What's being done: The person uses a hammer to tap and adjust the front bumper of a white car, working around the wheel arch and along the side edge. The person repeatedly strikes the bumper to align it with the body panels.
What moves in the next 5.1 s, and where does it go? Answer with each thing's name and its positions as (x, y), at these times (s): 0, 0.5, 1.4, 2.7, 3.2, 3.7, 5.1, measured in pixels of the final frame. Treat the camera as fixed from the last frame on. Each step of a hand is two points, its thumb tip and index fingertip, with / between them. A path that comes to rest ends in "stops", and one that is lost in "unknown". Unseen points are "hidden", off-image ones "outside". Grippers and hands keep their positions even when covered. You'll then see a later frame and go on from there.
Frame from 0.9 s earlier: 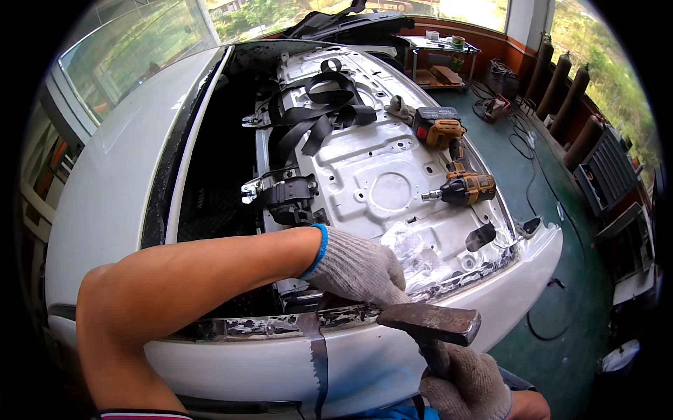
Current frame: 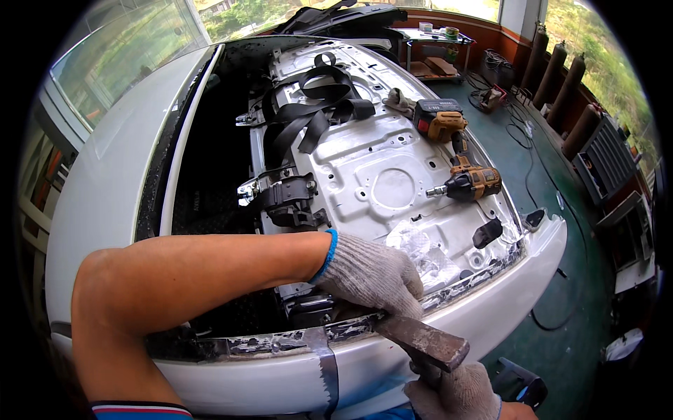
steel hammer with dark handle: (425, 344) (482, 376) (446, 372) (442, 354) (423, 343) (412, 344) (459, 325)
left hand: (419, 313)/(387, 315) (417, 314)/(396, 315) (421, 315)/(391, 316) (425, 315)/(394, 313) (422, 314)/(386, 316) (420, 313)/(382, 315) (391, 324)/(356, 324)
right hand: (417, 388)/(422, 342) (421, 391)/(410, 354) (419, 387)/(407, 350) (416, 384)/(430, 360) (429, 381)/(439, 360) (425, 384)/(434, 363) (455, 373)/(462, 341)

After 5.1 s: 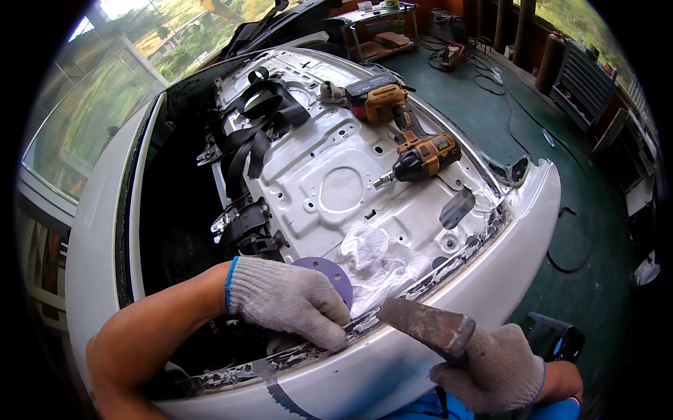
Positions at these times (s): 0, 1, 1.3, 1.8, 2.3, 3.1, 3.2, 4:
steel hammer with dark handle: (429, 329) (440, 315) (430, 315) (436, 286) (476, 279) (486, 273) (482, 272) (480, 282)
left hand: (344, 343)/(313, 347) (345, 342)/(306, 347) (336, 346)/(305, 345) (419, 290)/(398, 292) (450, 267)/(424, 283) (449, 267)/(423, 284) (450, 267)/(423, 284) (440, 280)/(421, 288)
right hand: (431, 382)/(435, 345) (449, 359)/(456, 327) (449, 350)/(459, 331) (459, 329)/(462, 313) (490, 313)/(494, 300) (489, 307)/(495, 295) (488, 307)/(495, 296) (488, 313)/(493, 296)

